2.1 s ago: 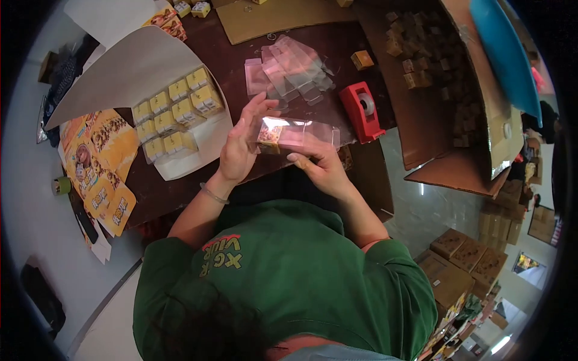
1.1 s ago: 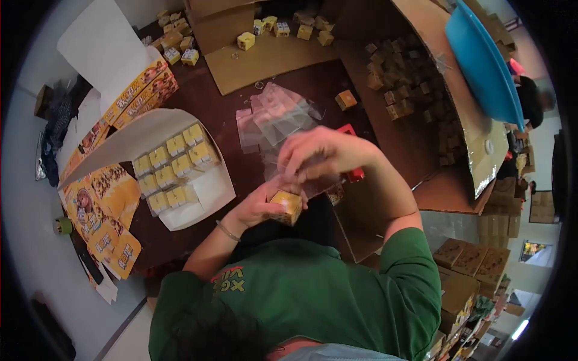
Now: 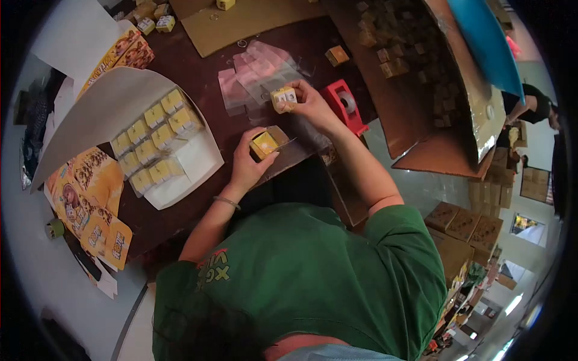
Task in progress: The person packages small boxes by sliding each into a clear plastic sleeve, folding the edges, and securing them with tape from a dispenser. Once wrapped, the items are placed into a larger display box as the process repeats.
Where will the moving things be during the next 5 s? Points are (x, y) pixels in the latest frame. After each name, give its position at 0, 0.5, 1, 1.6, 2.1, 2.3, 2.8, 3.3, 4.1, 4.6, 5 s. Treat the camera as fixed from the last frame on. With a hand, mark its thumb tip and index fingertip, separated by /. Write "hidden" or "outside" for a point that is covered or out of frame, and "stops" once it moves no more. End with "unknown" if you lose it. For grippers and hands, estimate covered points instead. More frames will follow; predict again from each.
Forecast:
clear plastic sleeve: (267, 143) (263, 160) (266, 158) (269, 159) (268, 161) (269, 161) (266, 171) (277, 153) (342, 135) (344, 136) (323, 131)
small yellow printed box: (265, 144) (263, 161) (265, 160) (267, 163) hidden hidden hidden hidden hidden hidden hidden
yellow and white mini carton pack: (284, 99) (289, 127) (290, 131) (270, 157) (265, 157) (268, 159) (266, 171) (276, 152) (342, 135) (345, 136) (323, 131)
left hand: (276, 154)/(263, 130) (272, 173)/(263, 149) (275, 172)/(267, 147) (270, 169)/(264, 143) (273, 155)/(277, 142) (262, 149)/(268, 134) (271, 180)/(267, 147) (286, 165)/(264, 136) (344, 142)/(349, 127) (347, 144)/(354, 124) (330, 135)/(332, 115)
right hand: (279, 105)/(283, 88) (284, 138)/(289, 103) (289, 141)/(289, 121) (275, 151)/(268, 144) (275, 167)/(274, 150) (271, 163)/(268, 148) (271, 163)/(272, 158) (267, 173)/(281, 140) (361, 124)/(360, 123) (362, 138)/(357, 139) (348, 148)/(345, 148)

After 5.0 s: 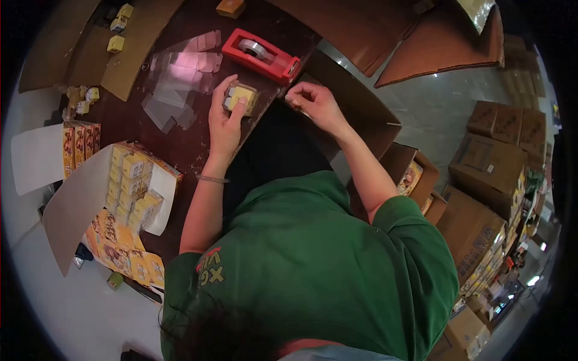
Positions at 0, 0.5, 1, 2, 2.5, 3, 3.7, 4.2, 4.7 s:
clear plastic sleeve: (240, 98) (239, 97) (246, 105) (262, 88) (262, 84) (201, 155) (147, 189) stops
small yellow printed box: hidden hidden hidden (262, 88) (261, 86) (182, 172) hidden hidden hidden
yellow and white mini carton pack: (239, 98) (239, 97) (245, 105) hidden hidden (207, 153) (143, 190) stops
clear plastic sleeve: hidden hidden hidden hidden hidden hidden (176, 77) (166, 81) (198, 179)
left hand: (245, 99)/(237, 76) (238, 92)/(238, 78) (238, 98)/(236, 80) (262, 81)/(268, 68) (262, 85)/(265, 68) (179, 174)/(188, 163) (202, 183)/(205, 173) (200, 162)/(197, 145) (196, 191)/(209, 152)
right hand: (288, 95)/(287, 97) (248, 105)/(257, 89) (250, 123)/(241, 88) (290, 91)/(286, 91) (267, 95)/(279, 93) (202, 185)/(177, 155) (182, 83)/(189, 61) (168, 84)/(170, 70) (201, 159)/(195, 147)

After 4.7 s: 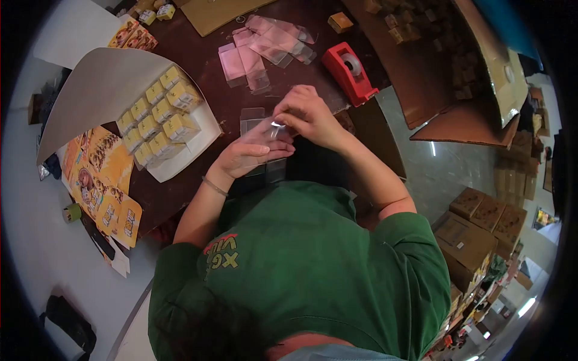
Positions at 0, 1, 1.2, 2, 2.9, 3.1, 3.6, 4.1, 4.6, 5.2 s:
clear plastic sleeve: (266, 140) (280, 154) (268, 142) (267, 174) (267, 175) (265, 170) (275, 132) (264, 104) (305, 150) (310, 155)
small yellow printed box: hidden hidden hidden hidden hidden hidden hidden hidden (315, 76) (287, 99)
left hand: (266, 148)/(288, 122) (275, 163)/(290, 137) (279, 161)/(280, 124) (256, 166)/(271, 151) (257, 183)/(269, 150) (268, 185)/(266, 144) (262, 136)/(260, 98) (237, 90)/(251, 91) (283, 90)/(309, 97) (283, 116)/(290, 102)
right hand: (281, 123)/(279, 111) (288, 142)/(287, 144) (288, 151)/(285, 136) (273, 167)/(263, 159) (269, 171)/(259, 160) (275, 177)/(264, 168) (278, 136)/(275, 113) (384, 24)/(393, 16) (317, 96)/(317, 58) (297, 117)/(295, 78)

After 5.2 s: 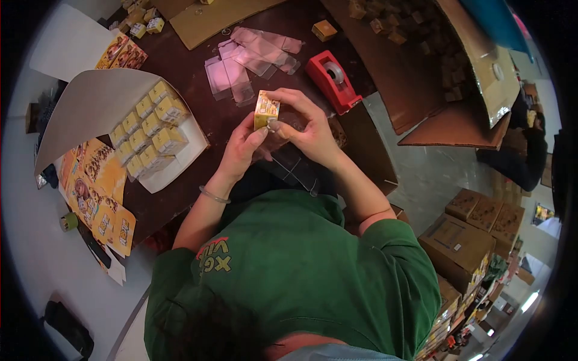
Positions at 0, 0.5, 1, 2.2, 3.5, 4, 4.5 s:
clear plastic sleeve: (291, 165) (267, 193) (240, 117) (252, 138) (250, 115) (247, 136) (248, 135)
small yellow printed box: (266, 111) (267, 133) (290, 121) (236, 138) (248, 116) (246, 138) (246, 137)
yellow and white mini carton pack: hidden hidden hidden hidden outside (257, 99) (244, 105)
left hand: (262, 128)/(271, 113) (239, 134)/(284, 129) (210, 107)/(228, 102) (219, 127)/(240, 114) (255, 125)/(240, 104) (251, 148)/(238, 126) (251, 149)/(239, 125)
right hand: (275, 129)/(273, 91) (288, 126)/(266, 107) (306, 125)/(292, 80) (254, 164)/(246, 145) outside (262, 116)/(253, 95) (249, 112)/(238, 89)

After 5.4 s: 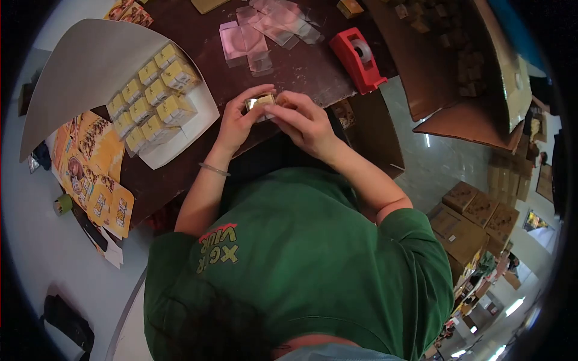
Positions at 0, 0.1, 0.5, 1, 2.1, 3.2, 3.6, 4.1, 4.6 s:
clear plastic sleeve: (261, 105) (259, 107) (261, 108) (269, 119) (342, 86) (325, 81) (342, 91) (345, 84) (347, 83)
yellow and white mini carton pack: (261, 102) (258, 105) (259, 106) (268, 119) (344, 86) (328, 81) (345, 91) hidden hidden
left hand: (268, 105)/(271, 88) (266, 106)/(269, 91) (264, 107)/(268, 92) (273, 134)/(266, 100) (359, 97)/(359, 81) (342, 77)/(346, 71) (334, 76)/(337, 62) (359, 89)/(364, 77) (361, 82)/(364, 72)
right hand: (275, 122)/(271, 103) (267, 114)/(260, 92) (263, 112)/(258, 99) (263, 111)/(264, 106) (378, 78)/(376, 75) (344, 94)/(350, 82) (345, 105)/(363, 75) (385, 79)/(384, 75) (368, 99)/(367, 91)

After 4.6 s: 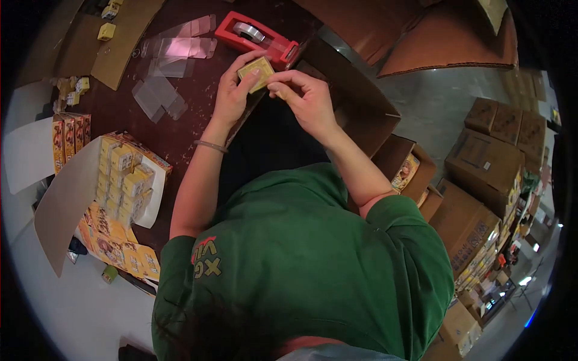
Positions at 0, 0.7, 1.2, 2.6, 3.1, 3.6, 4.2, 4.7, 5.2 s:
clear plastic sleeve: (256, 74) (240, 90) (206, 127) (138, 164) stops
small yellow printed box: (256, 74) (235, 92) (197, 136) hidden hidden hidden hidden hidden hidden
clear plastic sleeve: hidden hidden hidden hidden (174, 47) (156, 50) (188, 159) (210, 169) (214, 177)
left hand: (257, 70)/(263, 52) (247, 107)/(237, 72) (216, 148)/(187, 121) (157, 201)/(148, 192) (205, 157)/(201, 144) (194, 155)/(189, 139) (181, 168)/(181, 123) (208, 174)/(220, 137) (213, 171)/(221, 135)
right hand: (272, 86)/(268, 76) (248, 107)/(256, 92) (196, 128)/(209, 126) (130, 128)/(125, 106) (182, 56)/(187, 30) (161, 59)/(169, 46) (187, 155)/(166, 129) (214, 160)/(216, 153) (213, 155)/(211, 148)

